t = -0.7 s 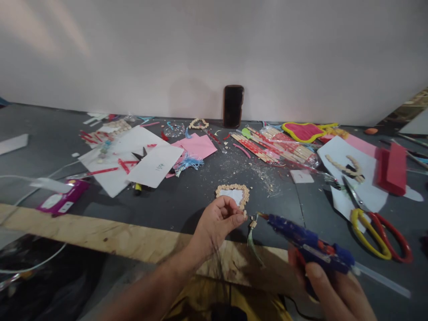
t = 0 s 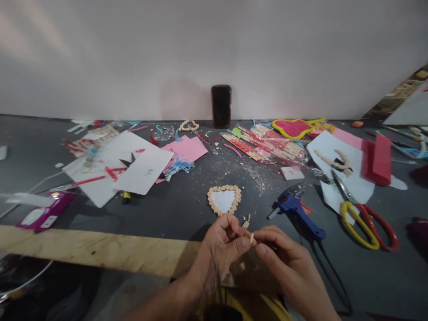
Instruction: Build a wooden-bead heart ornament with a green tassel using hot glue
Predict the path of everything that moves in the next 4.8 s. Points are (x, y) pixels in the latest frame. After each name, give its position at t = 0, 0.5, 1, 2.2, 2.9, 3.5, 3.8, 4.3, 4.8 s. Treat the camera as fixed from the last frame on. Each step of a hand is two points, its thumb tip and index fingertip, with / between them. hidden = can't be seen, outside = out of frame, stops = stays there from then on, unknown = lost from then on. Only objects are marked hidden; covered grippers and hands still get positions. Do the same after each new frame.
green tassel with wooden beads: (245, 226) (245, 226) (245, 240) (247, 232) (231, 231) (237, 231) (228, 231) (235, 229) (239, 232)
small wooden bead: (252, 238) (253, 240) (276, 235) (285, 234) (269, 237) (257, 237) (291, 227) (253, 238) (242, 235)
left hand: (254, 236)/(236, 231) (253, 240)/(237, 237) (242, 225)/(247, 228) (249, 230)/(245, 217) (234, 228)/(232, 217) (238, 235)/(234, 223) (231, 225)/(229, 218) (238, 234)/(232, 219) (238, 238)/(235, 227)
right hand: (258, 245)/(252, 240) (254, 244)/(251, 245) (275, 237)/(272, 239) (282, 236)/(280, 237) (270, 239)/(271, 244) (257, 240)/(257, 241) (288, 230)/(286, 234) (253, 240)/(253, 242) (243, 236)/(241, 243)

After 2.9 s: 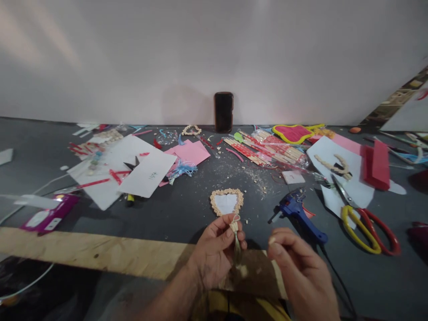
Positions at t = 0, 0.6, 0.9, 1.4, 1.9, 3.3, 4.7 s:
green tassel with wooden beads: (235, 234) (241, 234) (233, 234) (240, 232) (243, 235) (241, 237) (245, 252)
small wooden bead: (272, 240) (260, 240) (293, 229) (256, 241) (246, 238) hidden hidden
left hand: (238, 230)/(236, 220) (242, 238)/(238, 226) (235, 228)/(233, 221) (241, 237)/(236, 223) (241, 241)/(239, 230) (243, 245)/(234, 220) (244, 260)/(238, 220)
right hand: (273, 242)/(274, 247) (261, 243)/(260, 244) (290, 233)/(289, 236) (256, 242)/(256, 245) (246, 239)/(245, 246) (246, 241)/(245, 246) (254, 248)/(253, 251)

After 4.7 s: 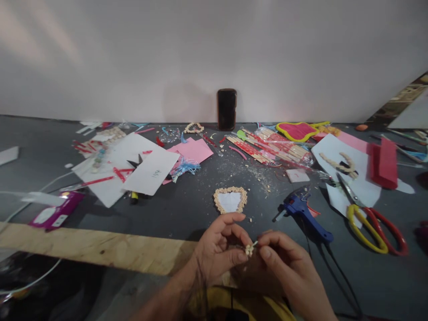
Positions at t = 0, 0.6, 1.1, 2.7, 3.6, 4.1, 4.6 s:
green tassel with wooden beads: (249, 251) (253, 258) (258, 250) (208, 219) stops
blue hot glue gun: (299, 209) (299, 209) (299, 209) (299, 209) (346, 211) (336, 223) (326, 236)
left hand: (251, 259)/(244, 219) (254, 257)/(254, 225) (261, 259)/(254, 227) (197, 189)/(203, 179) (255, 165)/(258, 167) (272, 170)/(279, 171) (277, 195)/(269, 194)
right hand: (259, 246)/(258, 250) (264, 255)/(259, 257) (261, 249)/(260, 255) (305, 220)/(315, 210) (327, 223)/(320, 226) unknown

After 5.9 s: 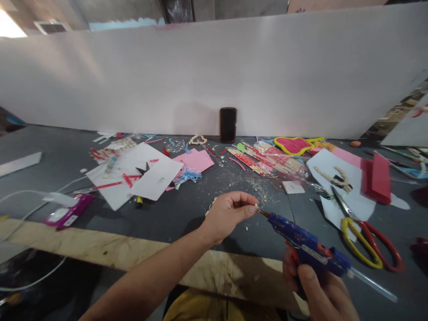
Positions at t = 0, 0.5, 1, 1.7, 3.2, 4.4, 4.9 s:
green tassel with wooden beads: (204, 224) (204, 224) (204, 224) (204, 224) (225, 238) (231, 240) (231, 240)
blue hot glue gun: (306, 247) (312, 219) (280, 215) stops
small wooden bead: (256, 206) (251, 211) (247, 242) (239, 249) (238, 244) (235, 241) hidden
left hand: (261, 208)/(257, 203) (255, 211)/(248, 204) (250, 244)/(238, 227) (227, 234)/(224, 234) (230, 246)/(227, 234) (235, 249)/(230, 238) (235, 249)/(230, 238)
right hand: (297, 263)/(288, 266) (302, 229)/(299, 218) (253, 237)/(247, 237) (240, 243)/(241, 253) (243, 244)/(239, 247) (241, 245)/(236, 246) (242, 245)/(240, 248)

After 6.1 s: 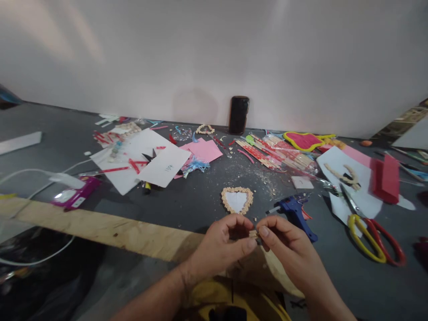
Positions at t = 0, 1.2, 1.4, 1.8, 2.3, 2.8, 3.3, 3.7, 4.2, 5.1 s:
green tassel with wooden beads: (253, 235) (254, 234) (255, 235) (257, 244) (257, 250) (259, 250) (257, 238) (258, 240) (255, 239) (254, 237)
left hand: (259, 243)/(253, 229) (257, 237)/(258, 244) (258, 241)/(256, 245) (258, 231)/(257, 245) (260, 241)/(258, 247) (261, 241)/(261, 246) (260, 236)/(258, 236) (260, 243)/(260, 240) (257, 239)/(259, 237) (256, 236)/(258, 234)
right hand: (258, 226)/(256, 233) (261, 230)/(256, 215) (261, 237)/(255, 226) (263, 241)/(255, 232) (262, 244)/(254, 236) (263, 244)/(254, 235) (272, 239)/(270, 224) (266, 241)/(262, 243) (264, 244)/(260, 238) (264, 243)/(257, 235)

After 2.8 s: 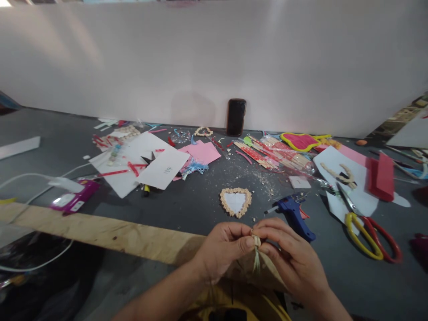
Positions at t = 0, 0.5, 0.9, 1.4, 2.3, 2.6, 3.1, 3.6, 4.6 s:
green tassel with wooden beads: (257, 249) (255, 237) (255, 239) (253, 238) (252, 236) (254, 237) (259, 242) (257, 254) (252, 247)
left hand: (258, 239)/(258, 245) (258, 235)/(255, 235) (257, 241)/(257, 239) (255, 238)/(257, 236) (253, 235)/(256, 234) (256, 236)/(257, 236) (260, 240)/(257, 242) (260, 248)/(256, 259) (254, 258)/(255, 241)
right hand: (261, 243)/(252, 234) (269, 238)/(268, 223) (264, 240)/(259, 242) (262, 243)/(258, 237) (261, 241)/(255, 234) (261, 240)/(257, 244) (270, 236)/(262, 223) (259, 236)/(260, 243) (260, 238)/(257, 238)

